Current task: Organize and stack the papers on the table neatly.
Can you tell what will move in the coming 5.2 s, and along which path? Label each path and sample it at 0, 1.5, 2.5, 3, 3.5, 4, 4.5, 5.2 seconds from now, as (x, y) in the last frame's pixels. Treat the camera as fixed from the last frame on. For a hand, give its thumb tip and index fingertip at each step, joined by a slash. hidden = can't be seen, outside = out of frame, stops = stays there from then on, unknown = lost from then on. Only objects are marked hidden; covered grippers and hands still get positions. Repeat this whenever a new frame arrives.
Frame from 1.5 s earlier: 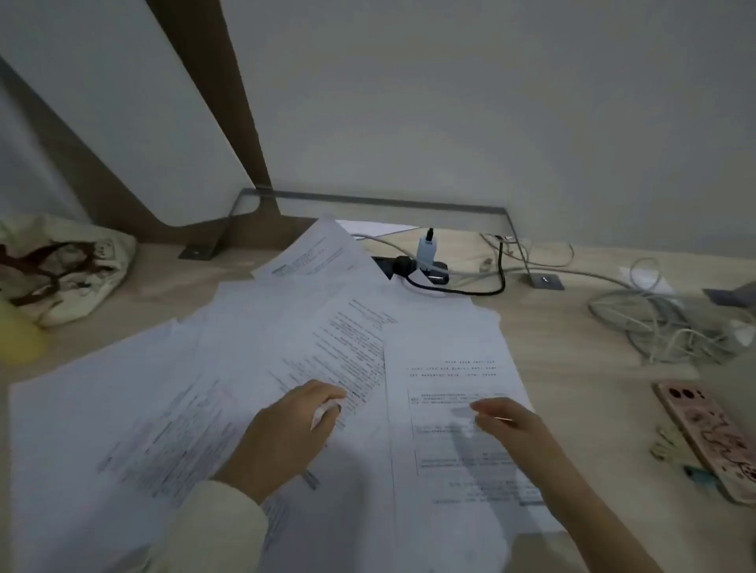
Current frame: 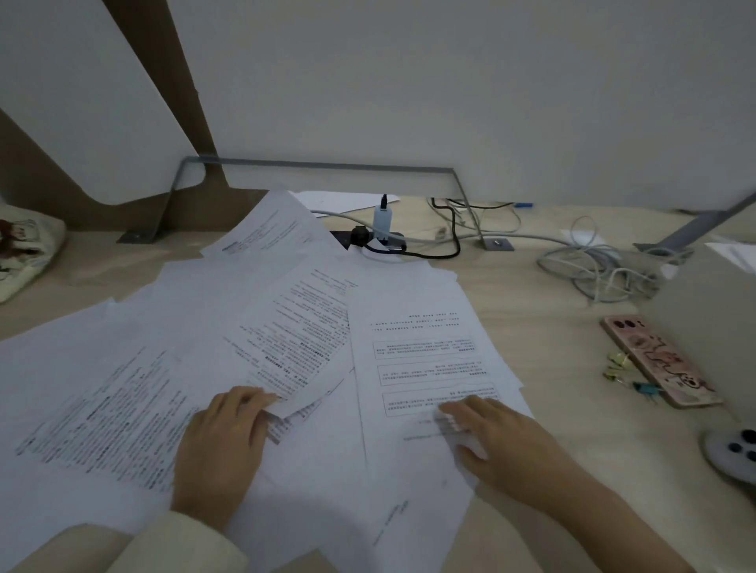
bundle of printed papers: (425, 366) (307, 331) (298, 342) (268, 361) (270, 396) (305, 386) (298, 414) (298, 420)
left hand: (261, 414)/(266, 404) (233, 371)/(233, 342) (242, 377)/(253, 377) (212, 378)/(217, 334) (67, 349)/(79, 312) (49, 479)/(27, 466) outside (123, 436)/(136, 412)
right hand: (457, 441)/(434, 401) (248, 433)/(252, 362) (273, 409)/(279, 396) (304, 365)/(310, 302) (308, 311)/(305, 314) (345, 344)/(337, 351) (343, 350)/(354, 368) (343, 353)/(357, 370)

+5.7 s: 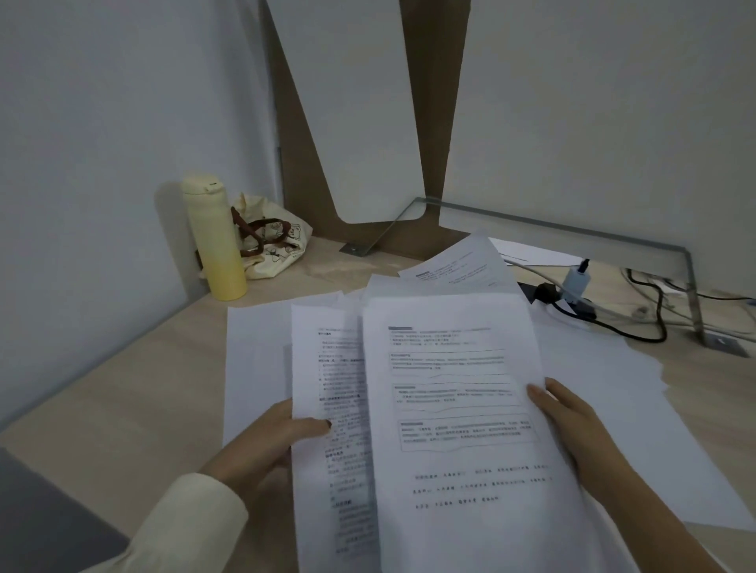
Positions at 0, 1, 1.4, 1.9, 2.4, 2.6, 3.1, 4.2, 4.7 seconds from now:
bundle of printed papers: (467, 425) (419, 317) (474, 407) (465, 385) outside outside outside outside outside
stack of printed papers: hidden hidden hidden hidden (417, 462) (417, 462) (417, 462) (428, 475) (450, 466)
densely printed sheet: hidden hidden hidden hidden hidden hidden (631, 429) (599, 409) (608, 421)
left hand: (342, 423)/(348, 400) (359, 319)/(337, 277) (386, 347)/(372, 316) (385, 394)/(386, 377) (563, 430)/(572, 421) (689, 503)/(703, 541) outside (467, 560)/(451, 528) outside/(479, 496)
right hand: (522, 385)/(512, 389) (498, 349)/(480, 319) (500, 359)/(478, 337) (493, 402)/(472, 382) outside/(740, 485) outside outside (561, 463)/(559, 432) (602, 471)/(572, 455)

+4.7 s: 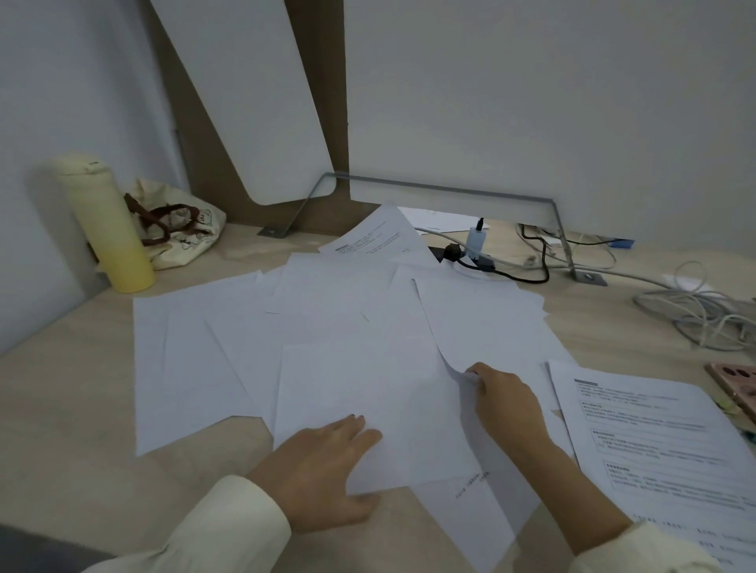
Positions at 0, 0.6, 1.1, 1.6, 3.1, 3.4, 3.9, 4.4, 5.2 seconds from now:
stack of printed papers: (372, 408) (351, 402) (351, 336) (383, 357) (359, 400) (377, 407) (326, 414) (316, 386) (259, 395)
densely printed sheet: (496, 343) (398, 308) (422, 361) hidden hidden hidden hidden hidden hidden
left hand: (380, 484)/(392, 420) (371, 434)/(377, 432) (376, 315)/(361, 318) (314, 243)/(301, 237) (228, 400)/(250, 404) (238, 394)/(256, 394) (254, 408)/(253, 397) (239, 400)/(239, 378) (186, 391)/(187, 378)
right hand: (492, 382)/(471, 376) (517, 310)/(500, 302) (483, 296)/(457, 307) (514, 240)/(510, 258) (475, 328)/(459, 335) (450, 293)/(440, 306) (328, 312)/(320, 293) (353, 362)/(344, 342) (403, 359)/(423, 338)

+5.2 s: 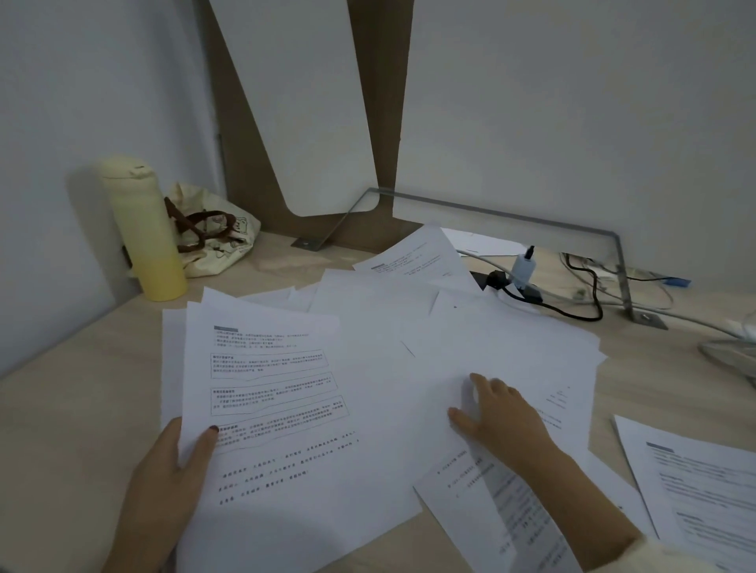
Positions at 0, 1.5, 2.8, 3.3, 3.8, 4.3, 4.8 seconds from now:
stack of printed papers: (289, 425) (285, 461) (304, 485) (288, 470) (278, 448) (290, 458) (317, 447)
sheet with boxed text: (478, 372) (379, 389) (415, 436) (428, 447) (389, 484) (295, 434) hidden
left hand: (219, 424)/(220, 408) (242, 446)/(259, 419) (259, 435)/(255, 406) (235, 436)/(232, 396) (258, 437)/(265, 415) (266, 429)/(219, 383) (249, 443)/(253, 400)
right hand: (453, 402)/(473, 378) (340, 469)/(324, 447) (524, 433)/(520, 406) (507, 432)/(490, 401) (396, 351)/(397, 364) (273, 327)/(272, 316) (410, 366)/(426, 341)

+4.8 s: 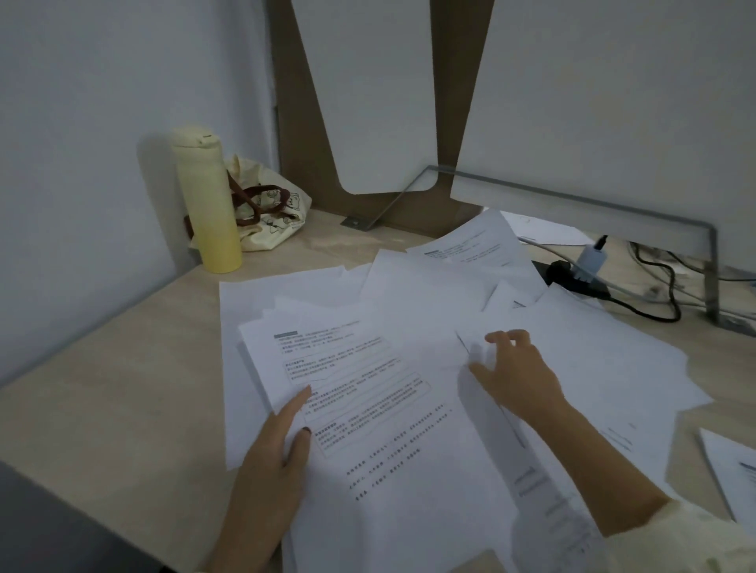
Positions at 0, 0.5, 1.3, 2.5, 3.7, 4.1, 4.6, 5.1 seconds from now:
stack of printed papers: (378, 431) (387, 443) (355, 435) (373, 436) (390, 446) (375, 522) (389, 460) (380, 447)
sheet with boxed text: (585, 378) (578, 380) (535, 391) hidden hidden hidden hidden hidden
densely printed sheet: hidden hidden hidden (594, 377) (591, 368) (381, 414) (377, 426) (373, 434)
left hand: (311, 421)/(316, 379) (312, 430)/(339, 414) (315, 424)/(345, 411) (317, 424)/(325, 389) (322, 427)/(340, 409) (299, 394)/(337, 409) (294, 416)/(314, 400) (284, 395)/(323, 400)
right hand: (470, 357)/(487, 331) (501, 392)/(511, 368) (707, 339)/(586, 276) (431, 339)/(436, 304) (618, 372)/(587, 385) (422, 503)/(384, 489) (459, 412)/(455, 378) (455, 406)/(441, 390)

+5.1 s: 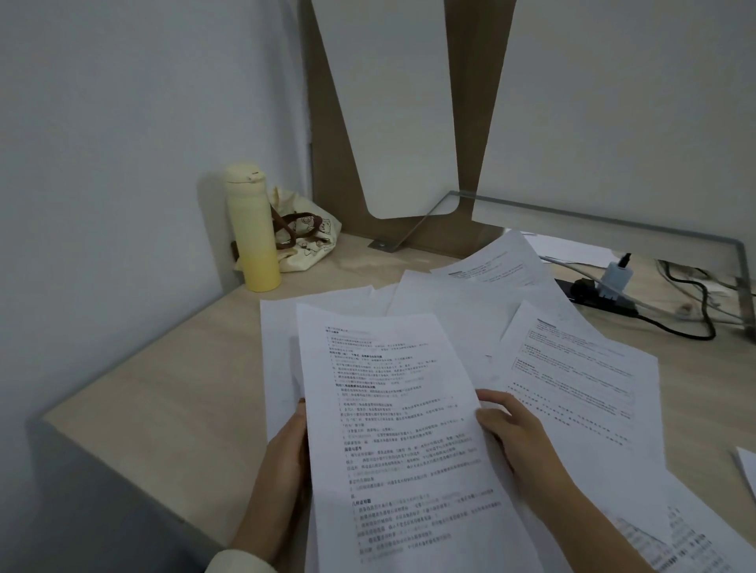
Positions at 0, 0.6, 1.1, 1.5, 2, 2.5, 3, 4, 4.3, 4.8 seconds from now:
stack of printed papers: (408, 449) (404, 448) (412, 445) (422, 453) (414, 452) (412, 451) (420, 459) (415, 474) (412, 469) (409, 448)
densely printed sheet: (402, 437) (398, 443) (458, 439) hidden hidden hidden hidden hidden hidden hidden
sheet with boxed text: (573, 396) (573, 396) (573, 396) (573, 396) (573, 396) (573, 396) (588, 389) (417, 437) (410, 431) (421, 411)
left hand: (322, 396)/(355, 403) (306, 396)/(353, 402) (323, 410)/(344, 399) (337, 418)/(341, 394) (332, 419)/(340, 397) (331, 418)/(336, 395) (335, 421)/(342, 400) (345, 419)/(355, 428) (336, 414)/(355, 423) (367, 433)/(364, 428)
right hand: (479, 415)/(465, 399) (477, 409)/(484, 428) (525, 408)/(519, 418) (477, 397)/(489, 429) (545, 484)/(536, 419) (565, 499)/(543, 418) (593, 464)/(566, 422) (495, 524)/(461, 527) (410, 448)/(394, 438) (357, 420)/(377, 429)

